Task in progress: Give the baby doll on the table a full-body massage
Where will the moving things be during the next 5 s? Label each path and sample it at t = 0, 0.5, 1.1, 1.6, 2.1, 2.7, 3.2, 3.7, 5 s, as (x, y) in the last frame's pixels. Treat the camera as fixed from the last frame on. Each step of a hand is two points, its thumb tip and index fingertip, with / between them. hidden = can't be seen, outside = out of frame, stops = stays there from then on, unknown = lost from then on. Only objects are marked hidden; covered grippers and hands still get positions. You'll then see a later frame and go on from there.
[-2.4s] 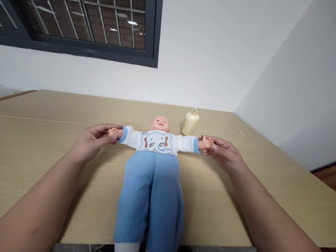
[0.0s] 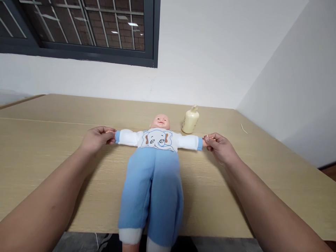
left hand: (117, 136)/(116, 134) (117, 140)/(115, 140) (117, 141)/(117, 144) (117, 141)/(116, 145) (116, 141)/(117, 145) (119, 139)/(117, 145) (119, 140)/(117, 145) (120, 136)/(114, 145) (126, 142)/(120, 146)
right hand: (205, 139)/(206, 139) (202, 145)/(205, 147) (194, 155)/(192, 132) (196, 155)/(192, 133) (196, 154)/(194, 132) (191, 147)/(190, 146) (213, 134)/(211, 139) (223, 137)/(223, 137) (200, 145)/(199, 143)

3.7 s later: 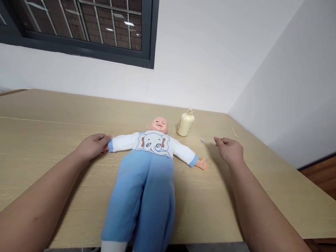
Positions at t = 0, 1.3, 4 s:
small blue-tipped tool: (204, 141) hidden (204, 116)
left hand: (113, 139)/(105, 148) (119, 145)/(113, 149) (124, 147)/(119, 145)
right hand: (216, 140)/(216, 141) (194, 149)/(194, 146) (243, 136)/(239, 142)

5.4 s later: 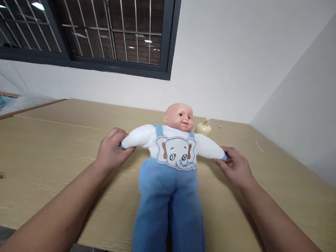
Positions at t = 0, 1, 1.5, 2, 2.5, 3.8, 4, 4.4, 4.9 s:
baby doll in blue overalls: (171, 175) (176, 180) (172, 177) (168, 174) (169, 174) (182, 176) (185, 178) (183, 172) (174, 171)
left hand: (134, 144)/(129, 141) (129, 144)/(121, 144) (133, 144)/(128, 140) (138, 147)/(133, 145) (143, 155)/(144, 152) (160, 175)/(163, 177) (164, 182)/(164, 183) (153, 175)/(163, 164) (147, 167)/(148, 157)
right hand: (215, 159)/(217, 151) (226, 156)/(231, 148) (227, 157)/(230, 148) (215, 161)/(214, 151) (200, 165)/(200, 158) (194, 169)/(195, 166) (196, 168)/(197, 165) (199, 165)/(201, 164) (201, 172)/(207, 172)

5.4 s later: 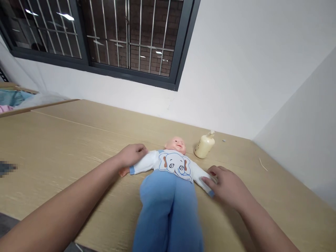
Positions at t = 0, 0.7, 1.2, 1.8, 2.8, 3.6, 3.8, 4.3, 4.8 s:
left hand: (149, 151)/(146, 156) (155, 152)/(155, 152) (154, 165)/(157, 157) (155, 153)/(154, 154) (148, 145)/(150, 146) (149, 146)/(149, 144) unknown
right hand: (204, 178)/(209, 179) (145, 177)/(154, 173) (146, 176)/(154, 169) (146, 177)/(154, 174) stops

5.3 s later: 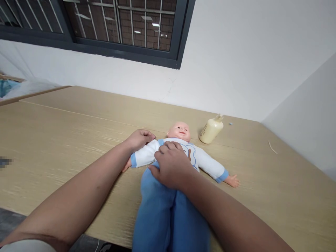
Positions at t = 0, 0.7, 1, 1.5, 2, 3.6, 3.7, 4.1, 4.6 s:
small blue-tipped tool: (230, 124) (230, 124) (230, 124) (230, 124) (230, 124) (230, 124) (230, 124) (229, 123) (222, 130)
left hand: (157, 140)/(156, 140) (152, 135)/(148, 137) (155, 143)/(152, 143) (147, 133)/(145, 135) (144, 131)/(147, 132) unknown
right hand: (149, 167)/(157, 161) (149, 167)/(158, 162) (149, 167)/(158, 161) (149, 167)/(158, 162) (149, 167)/(158, 162) (227, 129)/(231, 128) (225, 129)/(230, 127) (221, 126)/(226, 126) (231, 123)/(231, 125)

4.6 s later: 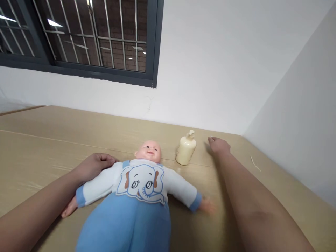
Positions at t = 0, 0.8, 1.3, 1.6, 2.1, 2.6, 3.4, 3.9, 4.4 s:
small blue-tipped tool: (200, 147) (136, 201) (143, 201) (139, 202) (187, 182) (212, 172) hidden hidden (209, 192)
left hand: (120, 163)/(118, 165) (137, 193)/(139, 196) (139, 188)/(146, 192) (142, 194)/(148, 200) (141, 199)/(150, 178) (129, 186)/(132, 180) (129, 171)/(135, 166) (131, 150)/(133, 153) (150, 149)/(148, 150)
right hand: (210, 139)/(211, 141) (141, 214)/(140, 203) (148, 209)/(144, 200) (145, 210)/(140, 193) (146, 210)/(138, 204) (214, 176)/(211, 172) (177, 186)/(179, 181) (166, 164)/(169, 159) (151, 147)/(153, 149)

